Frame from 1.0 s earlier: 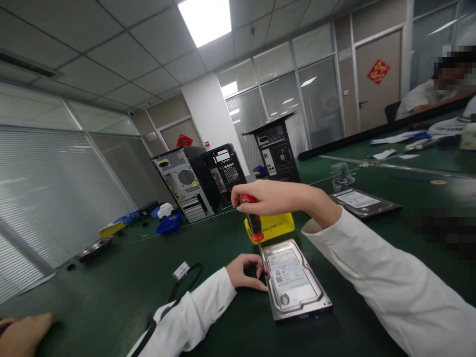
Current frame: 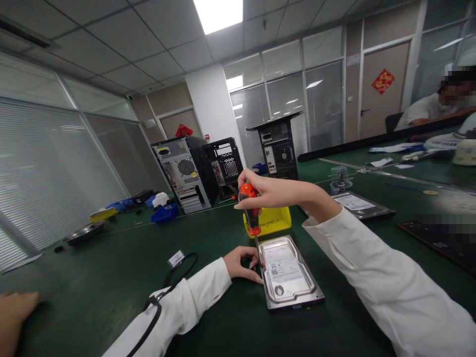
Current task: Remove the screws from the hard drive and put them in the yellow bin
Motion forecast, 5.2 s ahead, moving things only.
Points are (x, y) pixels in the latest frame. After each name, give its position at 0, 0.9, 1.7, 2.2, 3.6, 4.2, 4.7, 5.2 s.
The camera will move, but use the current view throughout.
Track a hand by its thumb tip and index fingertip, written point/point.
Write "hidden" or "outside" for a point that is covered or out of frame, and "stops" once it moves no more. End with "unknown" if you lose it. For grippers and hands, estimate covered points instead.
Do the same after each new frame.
left hand: (262, 287)/(263, 268) (261, 284)/(261, 268) (263, 280)/(264, 271) (263, 278)/(263, 269) (265, 271)/(261, 266) stops
right hand: (236, 209)/(240, 192) (234, 198)/(234, 198) (233, 197)/(233, 199) (228, 207)/(228, 191) (239, 207)/(238, 191) (241, 202)/(233, 193) (243, 201)/(232, 193) (235, 202)/(237, 188)

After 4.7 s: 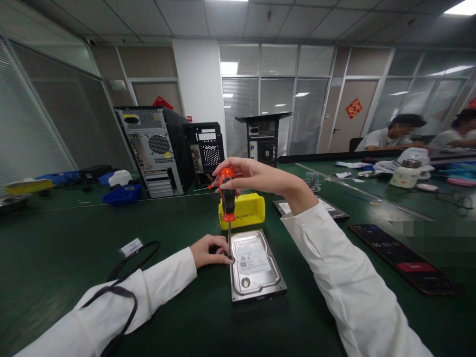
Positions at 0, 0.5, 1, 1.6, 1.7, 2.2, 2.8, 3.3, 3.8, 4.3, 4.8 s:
left hand: (231, 264)/(231, 259) (234, 263)/(232, 259) (233, 264)/(233, 258) (230, 265)/(233, 259) (231, 265)/(233, 259) (238, 263)/(234, 259) (234, 266)/(232, 258) (229, 275)/(231, 259) (228, 274)/(231, 261) (230, 272)/(229, 260) (231, 266)/(228, 258)
right hand: (226, 187)/(215, 177) (217, 187)/(221, 173) (219, 188)/(217, 173) (210, 190)/(214, 184) (208, 184)/(213, 186) (205, 192)/(212, 174) (204, 194)/(208, 179) (213, 187)/(203, 184) (217, 189)/(210, 185) (211, 183)/(214, 186) (214, 182)/(215, 179)

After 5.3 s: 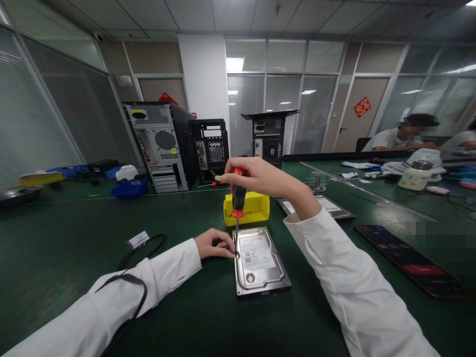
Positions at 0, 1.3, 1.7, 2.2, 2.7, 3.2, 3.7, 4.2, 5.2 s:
red and black screwdriver: (238, 208) (239, 209) (238, 208) (237, 209) (237, 208) (236, 209) (234, 209) (234, 210) (229, 213)
right hand: (222, 178)/(228, 182) (228, 184)/(226, 179) (227, 186)/(224, 178) (229, 189)/(226, 181) (226, 190)/(224, 181) (227, 190)/(223, 181) (220, 191)/(218, 182) (221, 192)/(218, 182) (213, 198)/(210, 185)

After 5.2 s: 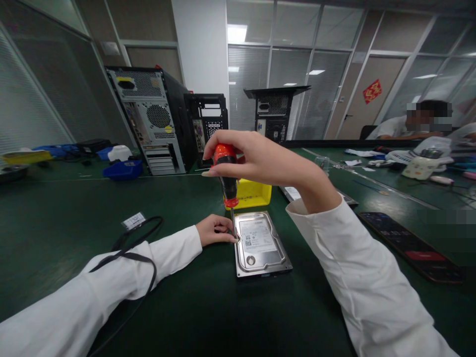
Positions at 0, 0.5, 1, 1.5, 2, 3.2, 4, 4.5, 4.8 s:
red and black screwdriver: (230, 194) (231, 193) (229, 191) (240, 191) (242, 190) (239, 190) (235, 190) stops
left hand: (238, 242)/(236, 238) (234, 241)/(235, 236) (231, 244)/(231, 240) (234, 236)/(223, 250) (235, 239)/(230, 239) (240, 241)/(235, 239) (239, 237)/(228, 242) (239, 237)/(229, 243) (230, 244)/(223, 243)
right hand: (211, 175)/(207, 161) (214, 173)/(212, 162) (214, 166)/(211, 156) (223, 167)/(231, 159) (238, 165)/(233, 156) (234, 165)/(228, 158) (226, 162)/(219, 155) (216, 165)/(219, 159) (224, 163)/(220, 154)

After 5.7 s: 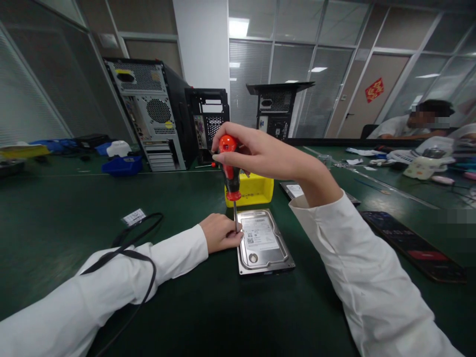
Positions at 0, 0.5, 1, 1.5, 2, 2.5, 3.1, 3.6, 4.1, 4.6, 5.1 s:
left hand: (241, 234)/(229, 241) (242, 235)/(230, 241) (239, 239)/(229, 241) (230, 244)/(226, 243) (238, 240)/(229, 243) (241, 237)/(227, 242) (242, 237)/(228, 242) (242, 236)/(228, 242) (242, 236)/(228, 242) (235, 241)/(223, 242) (242, 235)/(227, 240)

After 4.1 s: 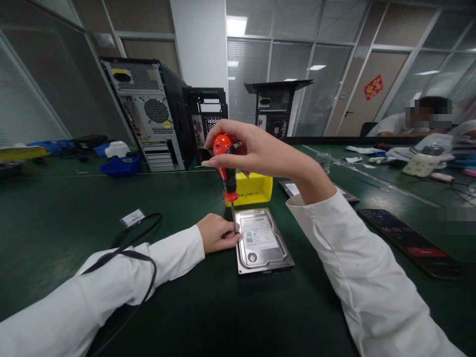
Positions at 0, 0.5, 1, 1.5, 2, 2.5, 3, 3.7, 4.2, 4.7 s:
right hand: (211, 165)/(208, 151) (222, 157)/(215, 152) (219, 159)/(216, 153) (218, 160)/(216, 152) (213, 164)/(213, 154) (203, 154)/(219, 153) (215, 146)/(215, 150) (211, 148)/(221, 141) stops

